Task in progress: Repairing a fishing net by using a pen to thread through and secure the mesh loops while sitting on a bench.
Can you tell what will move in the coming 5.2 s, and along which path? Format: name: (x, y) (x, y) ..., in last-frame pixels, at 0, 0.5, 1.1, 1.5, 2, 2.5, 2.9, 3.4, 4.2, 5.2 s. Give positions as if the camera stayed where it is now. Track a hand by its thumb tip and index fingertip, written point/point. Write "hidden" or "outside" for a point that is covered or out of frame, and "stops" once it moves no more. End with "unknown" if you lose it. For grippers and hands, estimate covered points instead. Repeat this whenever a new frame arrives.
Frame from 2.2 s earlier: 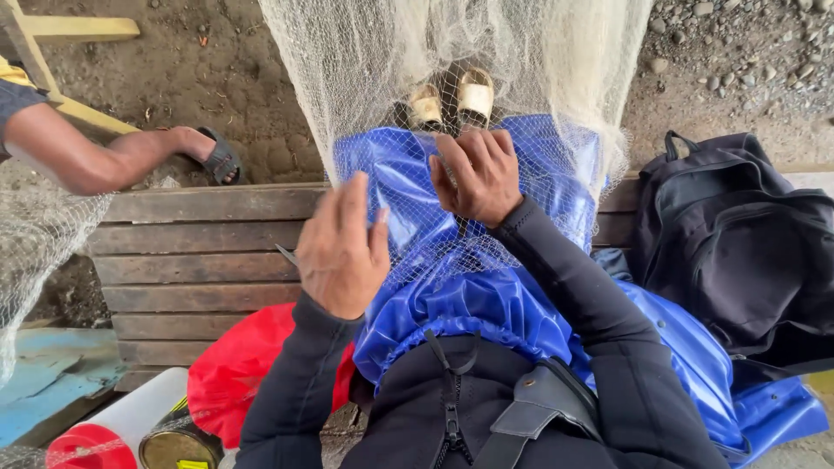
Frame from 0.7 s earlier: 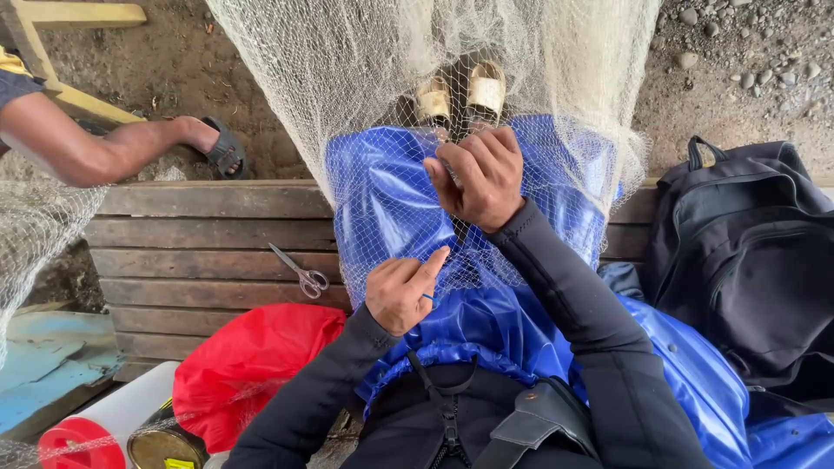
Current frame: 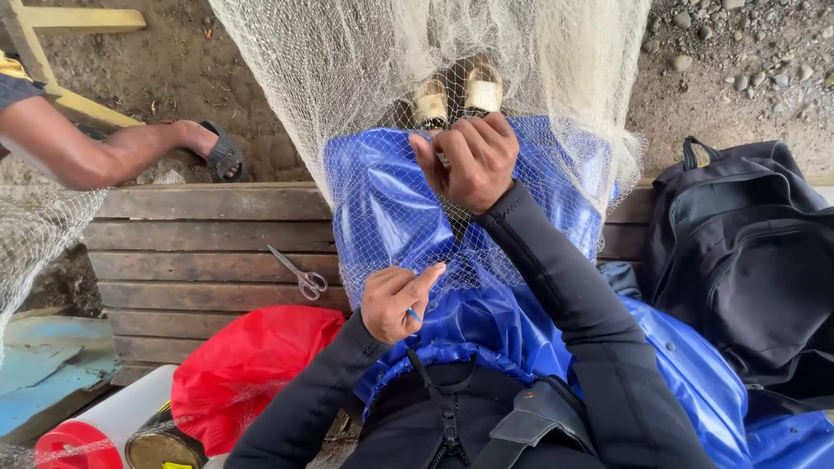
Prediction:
blue netting needle: (412, 314) (392, 302) (406, 325) (298, 247) (287, 191) (412, 161) (413, 156) (422, 155) (327, 176) (360, 89)
white fishing net: (463, 111) (458, 112) (460, 108) (460, 111) (460, 111) (462, 114) (465, 115) (465, 119) (465, 118) (479, 121)
left hand: (418, 282)/(446, 263) (399, 274)/(418, 251) (415, 292)/(438, 275) (323, 232)/(325, 246) (406, 189)/(408, 145) (393, 172)/(402, 158) (397, 170)/(396, 165) (411, 172)/(412, 147) (307, 181)/(321, 151) (428, 173)/(394, 181)
right hand: (416, 148)/(440, 154) (423, 186)/(428, 174) (415, 173)/(439, 151) (440, 156)/(441, 161) (440, 169)/(442, 168) (440, 174)/(442, 170) (442, 179)/(441, 172) (441, 182)/(438, 177) (437, 166)/(437, 166) (439, 174)/(443, 167)

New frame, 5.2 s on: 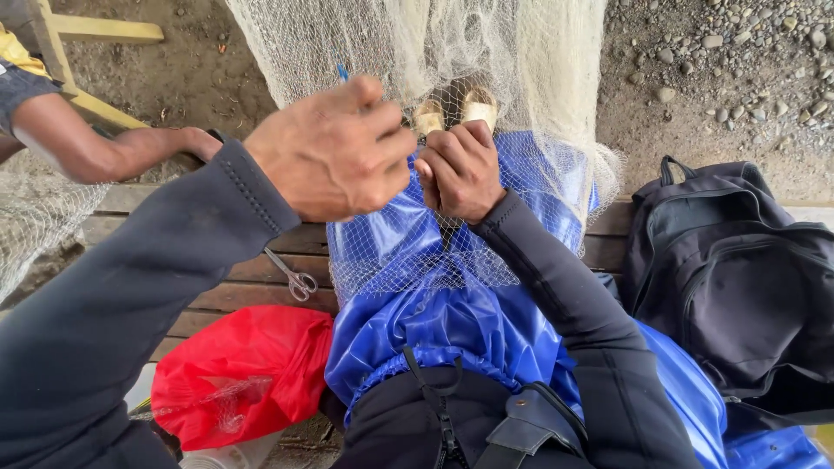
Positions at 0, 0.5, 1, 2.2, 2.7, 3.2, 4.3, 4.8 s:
blue netting needle: (345, 78) (308, 175) hidden hidden hidden hidden (390, 148) (395, 145)
left hand: (405, 158)/(375, 165) (300, 179)/(350, 163) (372, 209)/(391, 185) (392, 238)/(417, 216) (402, 231)/(420, 213) (394, 229)/(413, 212) (377, 154)/(386, 143) (385, 149)/(387, 145)
right hand: (418, 163)/(424, 160) (410, 163)/(419, 163) (407, 159)/(420, 162) (407, 156)/(420, 163) (409, 158)/(420, 163) (410, 164)/(420, 164) (421, 177)/(419, 168) (415, 182)/(414, 172)

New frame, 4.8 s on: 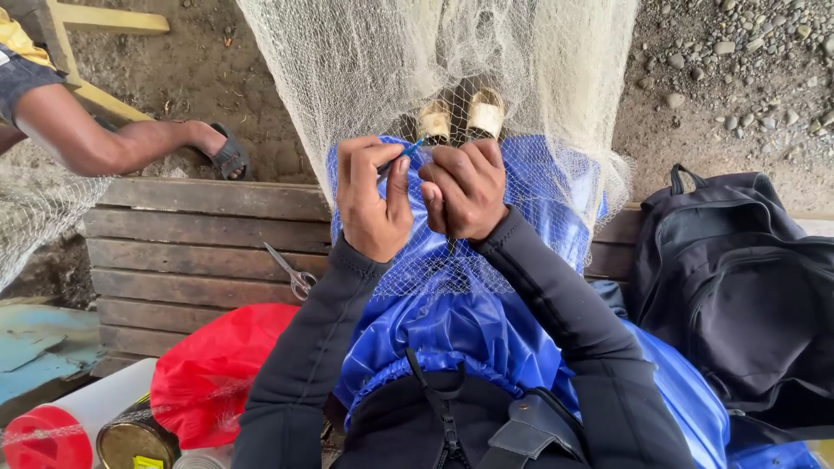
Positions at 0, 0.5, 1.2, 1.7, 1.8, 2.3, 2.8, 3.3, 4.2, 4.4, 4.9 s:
blue netting needle: (408, 151) (421, 143) (430, 111) (366, 141) (361, 130) (338, 87) (421, 212) (362, 200) hidden hidden (393, 151)
left hand: (398, 155)/(399, 151) (423, 165)/(431, 130) (425, 110)/(421, 108) (343, 128)/(354, 124) (377, 135)/(392, 132) (402, 138)/(373, 167) (460, 206)/(459, 199) (354, 200)/(365, 171) (397, 239)/(422, 230) (375, 228)/(382, 227) (387, 153)/(381, 151)
right hand: (427, 190)/(425, 179) (424, 201)/(425, 186) (420, 177)/(426, 164) (414, 166)/(421, 157) (411, 170)/(420, 161) (416, 171)/(425, 157) (416, 163)/(424, 156) (410, 159)/(422, 155) (406, 168)/(425, 165) (433, 173)/(431, 167) (426, 176)/(429, 172)

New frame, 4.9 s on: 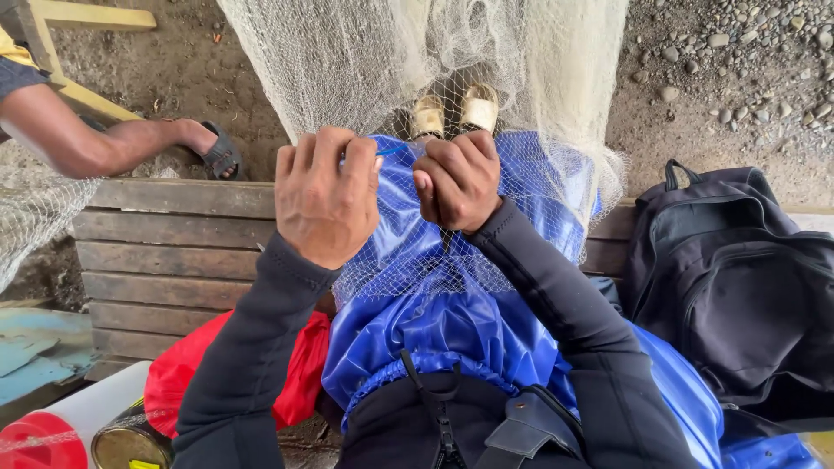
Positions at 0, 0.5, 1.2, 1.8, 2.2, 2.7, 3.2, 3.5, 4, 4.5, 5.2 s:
blue netting needle: (382, 154) (390, 147) (414, 150) (346, 161) (324, 144) (334, 175) (210, 161) (309, 200) (300, 149) (245, 197) (297, 327)
left hand: (376, 156)/(370, 154) (389, 150)/(380, 143) (438, 148)/(433, 136) (400, 172)/(391, 171) (404, 221)/(382, 215) (325, 158)/(389, 142) (244, 132)/(275, 93) (360, 175)/(384, 186) (334, 101)/(382, 67) (292, 166)/(332, 141) (322, 298)/(347, 305)

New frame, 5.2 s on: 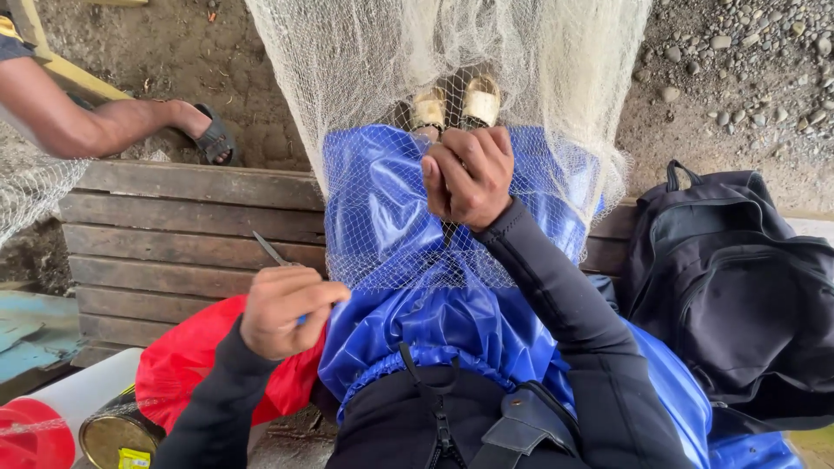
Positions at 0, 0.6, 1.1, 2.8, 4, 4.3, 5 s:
blue netting needle: (301, 319) (301, 241) hidden (258, 381) (328, 81) (331, 71) (370, 95)
left hand: (327, 290)/(352, 298) (366, 246)/(380, 233) (366, 221)/(396, 202) (245, 346)/(238, 348) (422, 118)/(417, 120) (408, 110)/(412, 105) (422, 123)/(429, 121)
right hand: (428, 162)/(431, 161) (425, 168)/(430, 162) (435, 152)/(435, 142) (405, 151)/(439, 133) (509, 140)/(450, 153) stops

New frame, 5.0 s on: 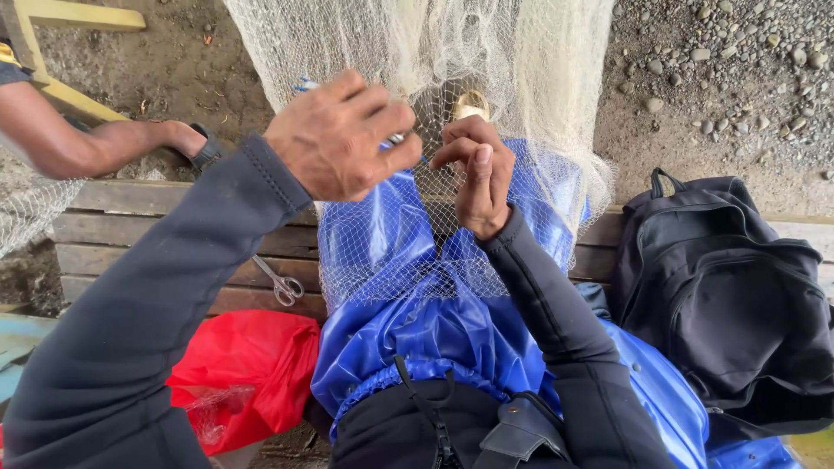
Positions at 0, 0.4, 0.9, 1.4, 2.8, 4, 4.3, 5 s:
blue netting needle: (352, 113) (396, 154) (382, 279) hidden (244, 329) (278, 164) (312, 129) (363, 130)
left hand: (403, 138)/(410, 137) (445, 203)/(436, 208) (373, 274)/(382, 269) (437, 296)/(454, 271) (286, 328)/(303, 318) (344, 156)/(354, 147) (385, 121)/(387, 141) (429, 163)/(429, 167)
right hand: (486, 154)/(434, 169) (486, 147)/(444, 182) (486, 138)/(446, 169) (466, 142)/(444, 165) (394, 148)/(408, 136) (436, 154)/(420, 163) (439, 163)/(424, 168) (445, 145)/(446, 175)

